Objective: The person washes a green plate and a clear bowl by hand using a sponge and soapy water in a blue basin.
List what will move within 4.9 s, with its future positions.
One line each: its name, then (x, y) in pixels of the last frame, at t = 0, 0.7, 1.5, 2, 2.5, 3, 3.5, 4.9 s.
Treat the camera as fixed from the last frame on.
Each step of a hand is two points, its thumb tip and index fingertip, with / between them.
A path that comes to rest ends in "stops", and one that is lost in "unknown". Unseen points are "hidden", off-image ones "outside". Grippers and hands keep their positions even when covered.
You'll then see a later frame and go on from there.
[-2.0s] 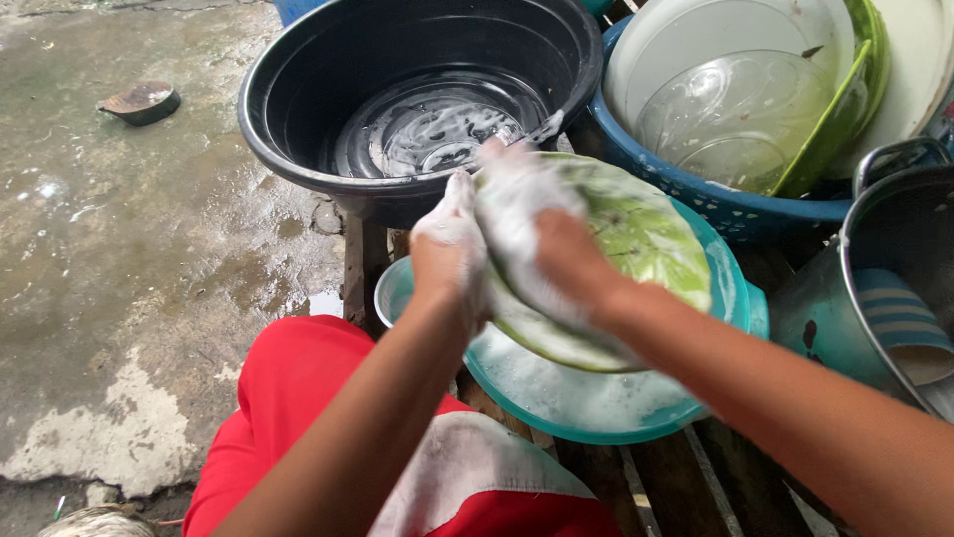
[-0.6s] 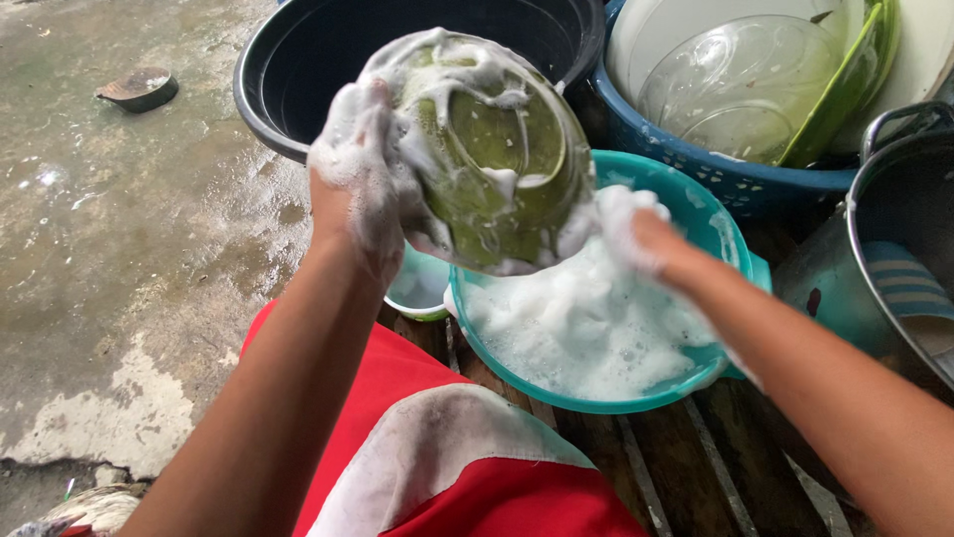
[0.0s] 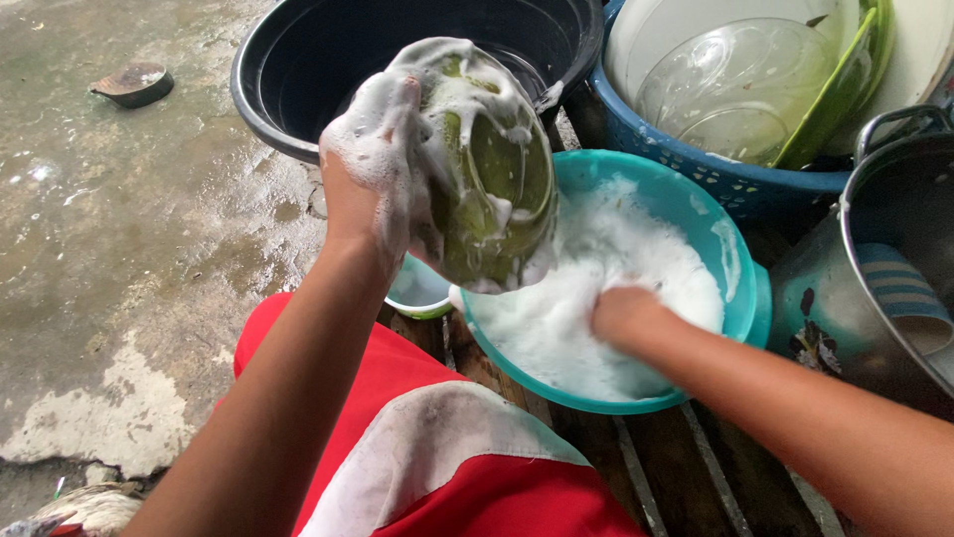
green plate: (474, 167) (591, 203) (588, 189) (563, 138) (561, 179) (577, 162) (491, 197) (606, 210)
green sponge: hidden hidden (640, 87) (665, 132) (705, 110) (753, 82) (618, 255) hidden
left hand: (404, 81)/(428, 93) (543, 132)/(547, 116) (557, 140)/(567, 136) (474, 67)/(494, 59) (482, 97)/(507, 113) (452, 195)/(518, 195) (443, 165)/(467, 120) (512, 136)/(506, 133)
right hand: (574, 334)/(574, 319) (560, 133)/(558, 104) (604, 86)/(598, 61) (648, 112)/(640, 94) (628, 97)/(605, 118) (649, 91)/(658, 69) (609, 226)/(622, 185) (521, 184)/(528, 148)

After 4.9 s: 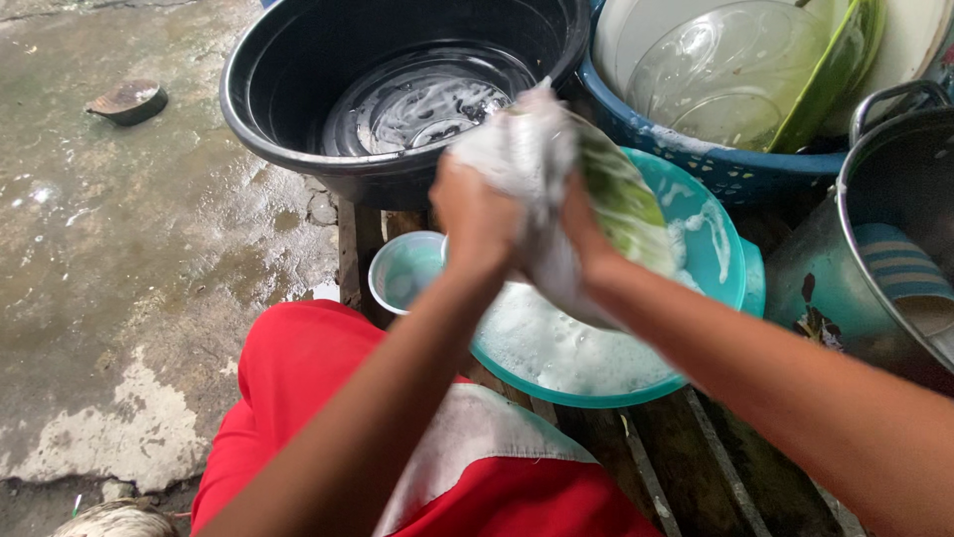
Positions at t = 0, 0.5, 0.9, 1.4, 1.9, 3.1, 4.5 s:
green plate: (593, 209) (565, 195) (601, 221) (579, 212) (571, 204) (551, 135) (592, 188)
green sponge: hidden hidden hidden (495, 174) (492, 187) (700, 71) hidden
left hand: (496, 141)/(490, 138) (472, 107)/(486, 137) (477, 132)/(495, 168) (457, 111)/(474, 160) (452, 116)/(462, 145) (418, 117)/(449, 105) (567, 128)/(588, 129)
right hand: (507, 188)/(512, 152) (493, 236)/(494, 183) (500, 201)/(512, 137) (489, 219)/(487, 154) (491, 235)/(475, 188) (700, 92)/(688, 103) (629, 79)/(613, 92)

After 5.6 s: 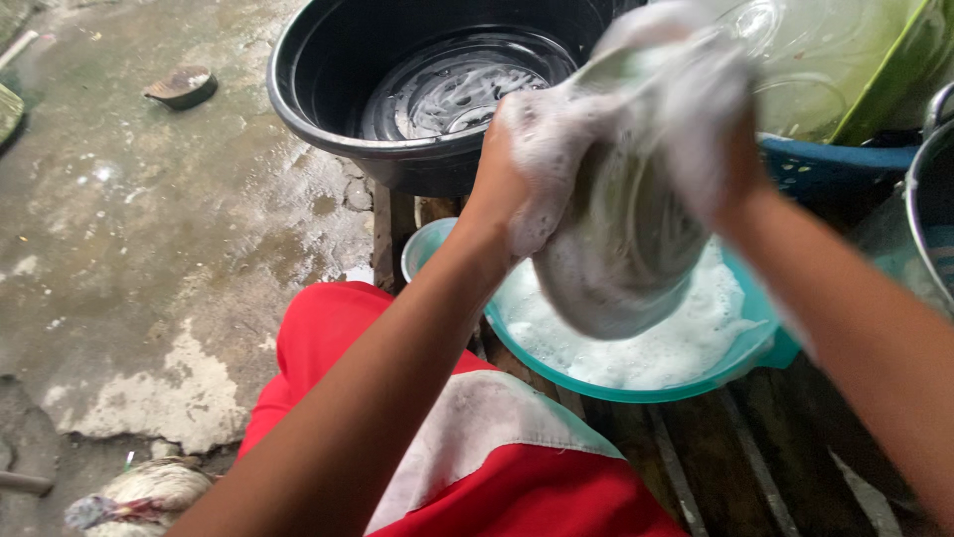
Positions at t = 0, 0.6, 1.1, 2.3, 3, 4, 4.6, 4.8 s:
green plate: (623, 194) (617, 188) (625, 186) (617, 193) (590, 114) (602, 155) (683, 127) (670, 176)
green sponge: (656, 63) (693, 57) (740, 41) hidden hidden (677, 85) (844, 92) (851, 140)
left hand: (600, 103)/(618, 112) (601, 127)/(609, 136) (612, 157)/(617, 163) (590, 137)/(604, 143) (509, 27)/(537, 39) (537, 50)/(569, 77) (521, 194)/(586, 185) (523, 209)/(576, 203)
right hand: (670, 86)/(656, 104) (702, 60)/(662, 69) (724, 65)/(699, 71) (687, 11)/(644, 31) (655, 72)/(619, 88) (686, 54)/(659, 79) (838, 13)/(799, 17) (784, 58)/(760, 74)

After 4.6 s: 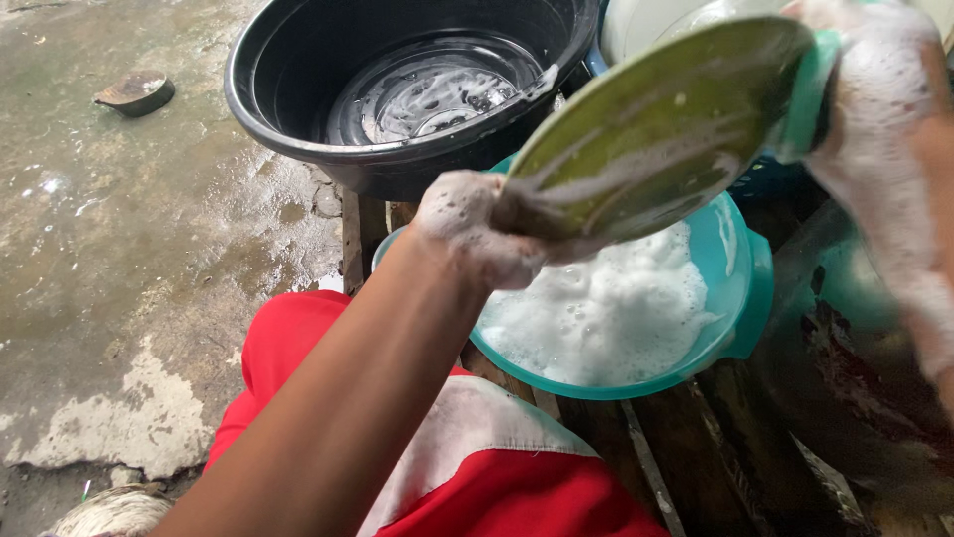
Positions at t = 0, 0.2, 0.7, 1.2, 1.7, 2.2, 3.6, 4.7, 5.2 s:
green plate: (656, 131) (645, 178) (567, 190) (558, 185) (515, 190) (538, 197) (606, 183) (596, 164) (597, 185)
green sponge: (805, 95) (813, 141) (549, 150) hidden hidden hidden hidden hidden hidden
left hand: (501, 199)/(565, 189) (503, 213)/(555, 207) (474, 100)/(502, 120) (471, 141)/(462, 121) (433, 93)/(441, 110) (458, 86)/(469, 108) (573, 106)/(539, 82) (581, 135)/(539, 107) (589, 117)/(590, 147)
right hand: (797, 21)/(761, 25) (749, 63)/(727, 79) (583, 149)/(588, 129) (541, 221)/(540, 201) (553, 173)/(567, 144) (577, 210)/(565, 193) (541, 77)/(549, 85) outside (635, 14)/(629, 23)

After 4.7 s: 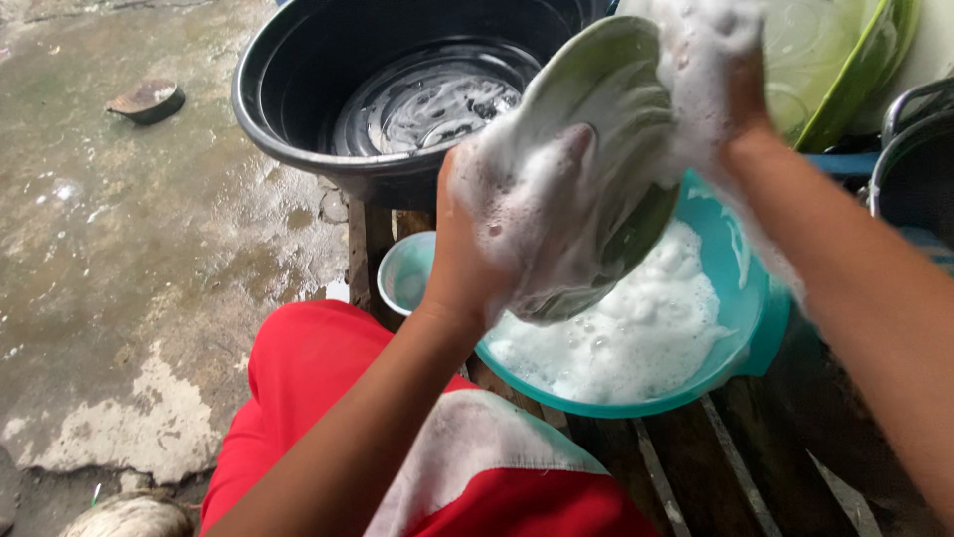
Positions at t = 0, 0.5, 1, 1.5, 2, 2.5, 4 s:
green plate: (596, 172) (598, 192) (533, 105) (584, 157) (627, 154) (621, 270) (640, 208)
left hand: (580, 142)/(538, 114) (590, 124)/(591, 153) (434, 28)/(461, 63) (445, 66)/(490, 106) (500, 158)/(556, 170) (535, 141)/(545, 139) (501, 78)/(537, 109)
right hand: outside/(670, 2) (636, 17)/(631, 27) (578, 89)/(578, 85) (686, 24)/(677, 29) (770, 36)/(736, 53) (542, 127)/(544, 116) (552, 177)/(538, 113)

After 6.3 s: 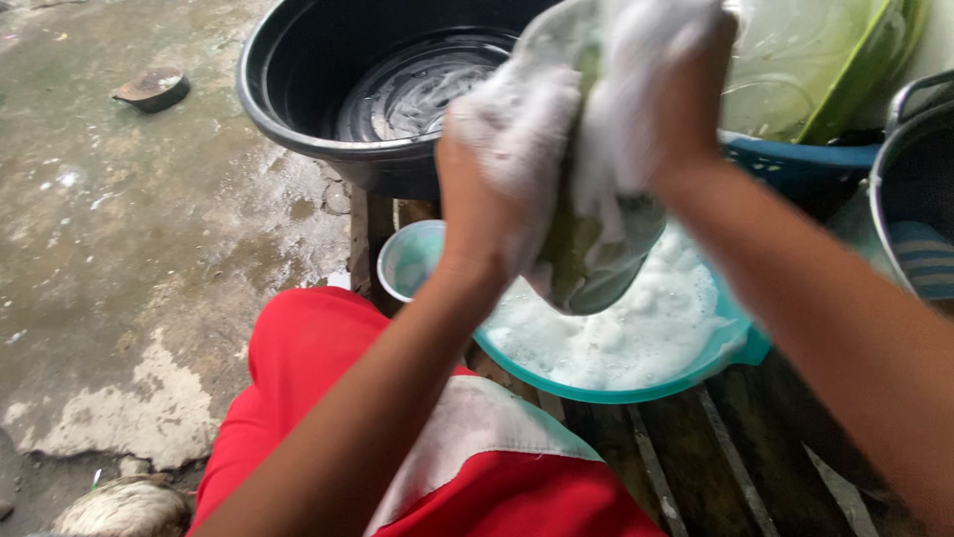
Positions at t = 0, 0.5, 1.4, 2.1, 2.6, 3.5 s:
green plate: (593, 172) (629, 143) (588, 159) (527, 124) (527, 109) (572, 135)
left hand: (546, 96)/(563, 97) (612, 114)/(606, 113) (574, 119)/(583, 123) (491, 71)/(502, 61) (494, 58)/(511, 47) (460, 177)/(537, 209)
right hand: (510, 22)/(474, 26) (641, 19)/(617, 36) (619, 45)/(624, 80) (508, 159)/(518, 157) (505, 137)/(489, 133) (740, 23)/(676, 37)

